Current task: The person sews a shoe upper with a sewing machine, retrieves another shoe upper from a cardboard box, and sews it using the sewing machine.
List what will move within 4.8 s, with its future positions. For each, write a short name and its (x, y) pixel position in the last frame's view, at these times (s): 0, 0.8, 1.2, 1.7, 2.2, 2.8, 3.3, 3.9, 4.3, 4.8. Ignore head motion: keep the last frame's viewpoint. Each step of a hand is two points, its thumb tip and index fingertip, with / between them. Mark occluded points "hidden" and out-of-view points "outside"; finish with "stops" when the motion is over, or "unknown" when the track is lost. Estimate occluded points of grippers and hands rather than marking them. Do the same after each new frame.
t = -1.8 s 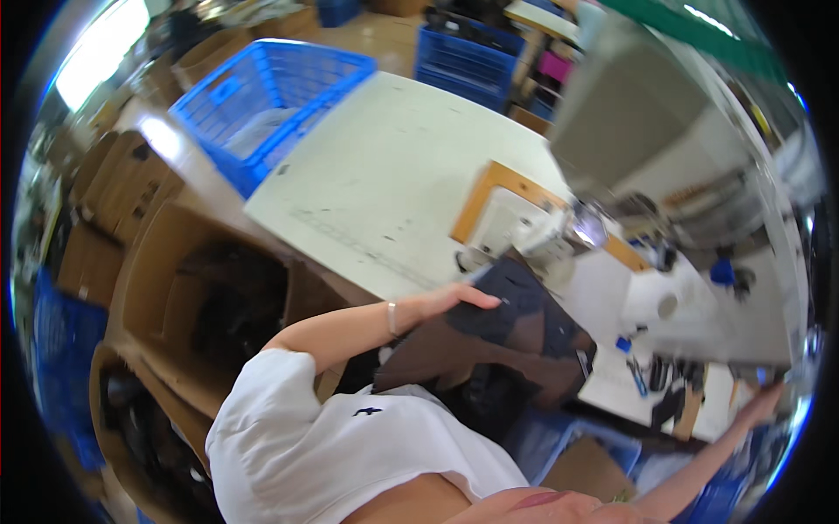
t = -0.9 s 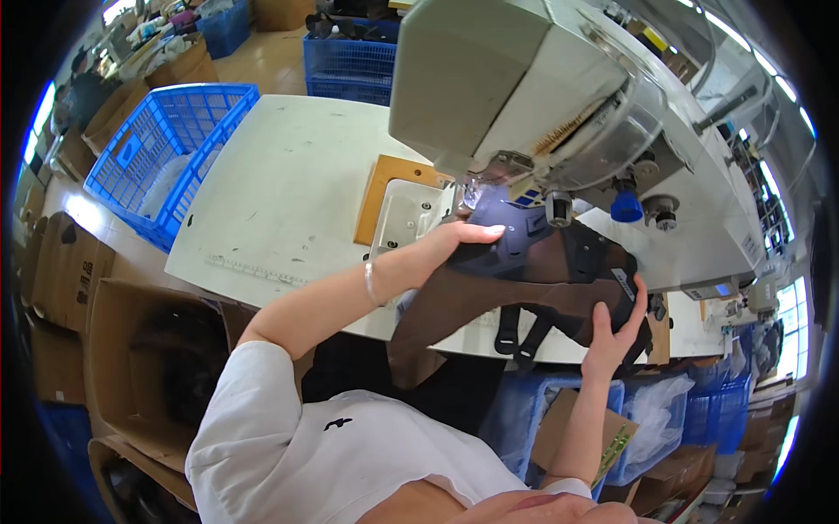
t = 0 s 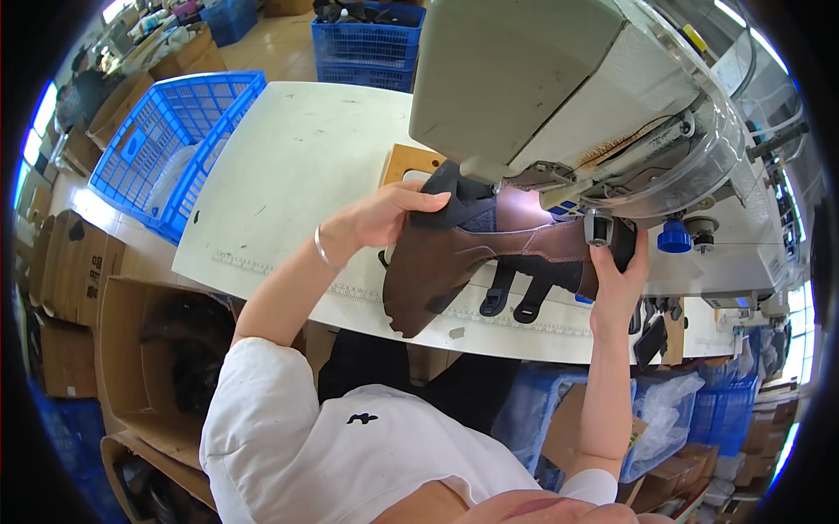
brown and black boot upper: (509, 236) (506, 242) (507, 240) (510, 237) (471, 240) (519, 235) (505, 233) stops
left hand: (445, 189)/(459, 196) (451, 200)/(454, 197) (452, 194)/(459, 192) (455, 197)/(460, 203) (460, 199)/(464, 207) (446, 192)/(457, 209) (446, 204)/(451, 201) (448, 193)/(452, 197) (447, 196)/(452, 194) (446, 196)/(455, 179)
right hand: (596, 243)/(620, 216) (584, 269)/(625, 244) (587, 261)/(628, 234) (599, 264)/(645, 244) (520, 202)/(535, 199) (625, 270)/(644, 248) (587, 272)/(614, 238) (587, 270)/(611, 244) (586, 273)/(608, 251) (588, 269)/(606, 251)

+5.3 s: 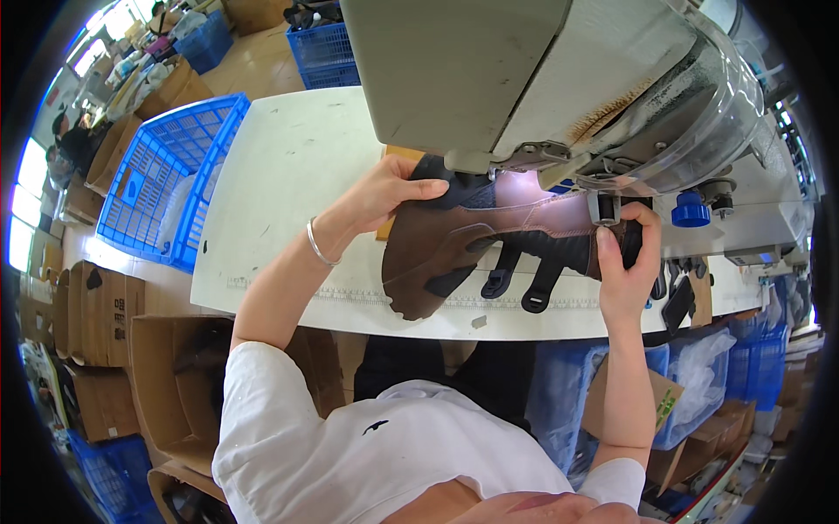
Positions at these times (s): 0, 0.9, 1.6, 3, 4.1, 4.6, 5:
left hand: (443, 182)/(449, 184) (450, 194)/(458, 202) (465, 211)/(473, 219) (473, 208)/(476, 216) (475, 182)/(472, 197) (472, 173)/(477, 185) (459, 177)/(471, 180)
right hand: (604, 233)/(620, 213) (612, 231)/(619, 203) (577, 203)/(584, 188) (528, 183)/(525, 174) (539, 168)/(516, 179) (540, 158)/(529, 155) (511, 284)/(537, 222)

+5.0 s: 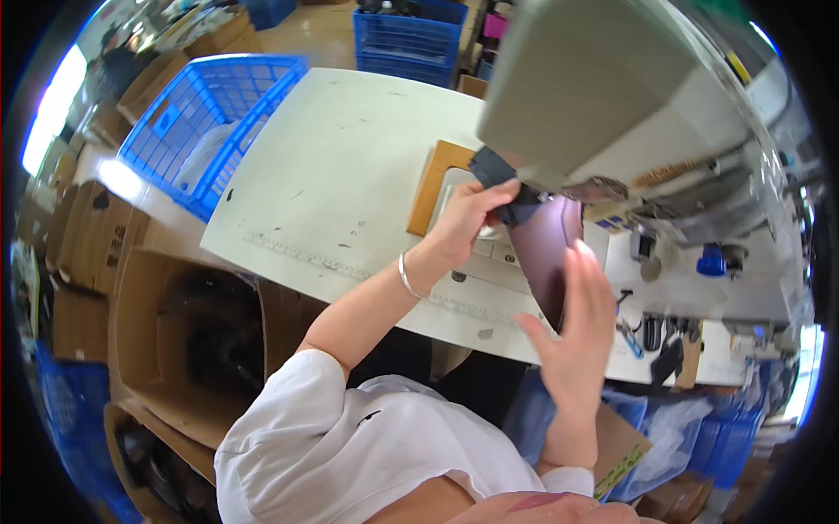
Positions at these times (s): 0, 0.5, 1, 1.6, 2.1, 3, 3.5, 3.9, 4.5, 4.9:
brown and black boot upper: (541, 229) (543, 219) (536, 212) (536, 205) (526, 195) (445, 221) (508, 284) (515, 283) (524, 281) (528, 282)
left hand: (512, 192)/(521, 198) (515, 190)/(522, 194) (514, 192)/(521, 204) (512, 184)/(520, 198) (484, 181)/(475, 218) (401, 184)/(401, 150) (457, 428)/(477, 365) (476, 431)/(495, 377) (502, 420)/(514, 371) (502, 390)/(515, 352)
right hand: (538, 303)/(576, 252) (566, 267)/(562, 237) (573, 252)/(568, 226) (582, 234)/(572, 208) (570, 231)/(574, 221) (509, 244)/(497, 250) (568, 227)/(567, 242) (564, 221)/(562, 225) (569, 223)/(569, 213) (573, 222)/(577, 218)

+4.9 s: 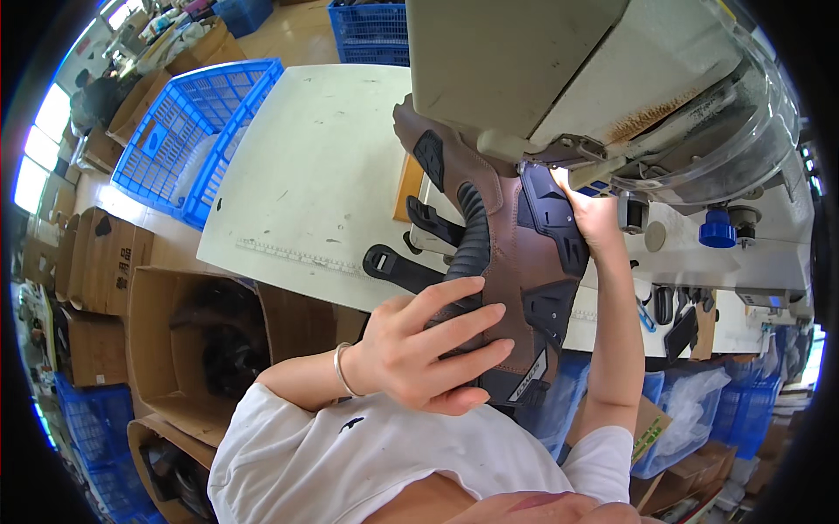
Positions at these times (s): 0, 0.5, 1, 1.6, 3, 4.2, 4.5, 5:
brown and black boot upper: (514, 262) (507, 265) (492, 256) (471, 252) (467, 219) (462, 179) (465, 180) (464, 173)
left hand: (483, 384)/(499, 340) (455, 359)/(478, 322) (434, 368)/(435, 310) (477, 369)/(465, 353) (491, 335)/(470, 288) (401, 168)/(380, 110) (404, 144)/(386, 107) (401, 122)/(394, 107)
right hand: (560, 192)/(565, 187) (559, 183)/(559, 182) (560, 199)/(555, 194) (559, 197)/(555, 191) (562, 177)/(567, 168) (565, 198)/(554, 196) (560, 214)/(548, 205) (540, 231)/(529, 226)

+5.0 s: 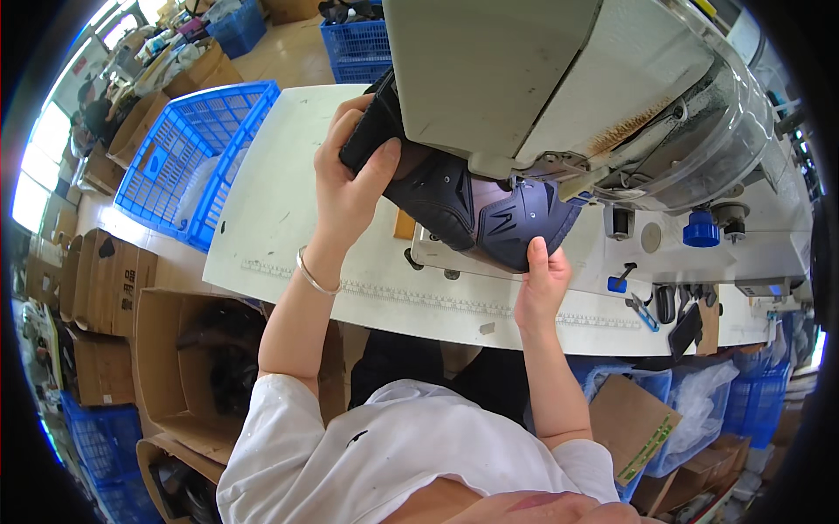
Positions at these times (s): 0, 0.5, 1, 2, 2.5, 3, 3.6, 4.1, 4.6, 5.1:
brown and black boot upper: (459, 190) (463, 189) (464, 189) (467, 194) (457, 188) (462, 184) (354, 245) (401, 238) (408, 243) (412, 241)
left hand: (395, 144)/(388, 129) (396, 137)/(389, 121) (397, 132)/(391, 121) (412, 140)/(398, 132) (383, 125)/(378, 127) (381, 112)/(378, 122) (273, 302)/(243, 291) (383, 290)/(401, 265) (392, 290)/(412, 270) (389, 286)/(411, 265)
right hand: (536, 241)/(526, 237) (540, 235)/(526, 232) (545, 226)/(530, 220) (731, 299)/(734, 288) (812, 274)/(814, 270) (533, 264)/(515, 250) (443, 249)/(436, 225) (487, 258)/(484, 238) (495, 256)/(493, 235) unknown

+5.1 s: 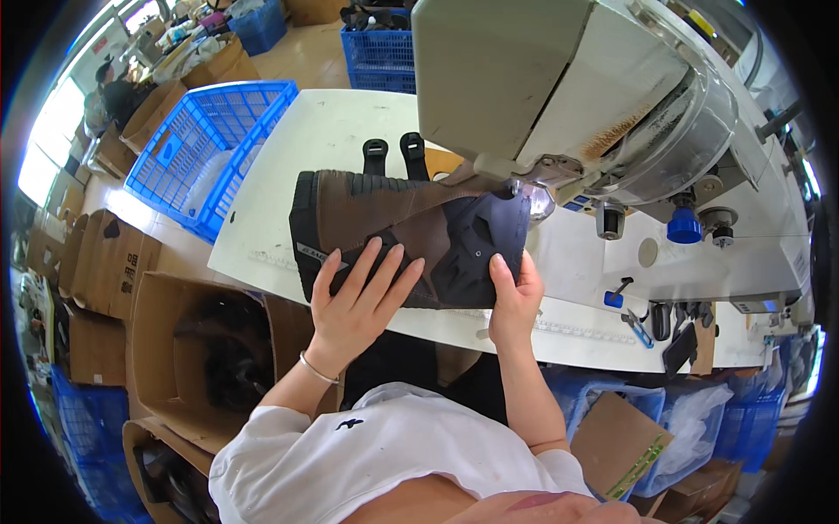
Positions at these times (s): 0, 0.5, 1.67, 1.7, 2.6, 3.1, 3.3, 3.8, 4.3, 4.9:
brown and black boot upper: (417, 238) (412, 228) (441, 172) (441, 172) (349, 299) (405, 317) (425, 296) (421, 259) (411, 217) (417, 207)
left hand: (392, 280)/(414, 261) (398, 280)/(416, 265) (418, 180)/(438, 158) (418, 181)/(439, 157) (316, 303)/(311, 267) (456, 220)/(462, 259) (478, 168)/(479, 217) (475, 143)/(481, 136) (318, 256)/(358, 237) (347, 215)/(383, 203)

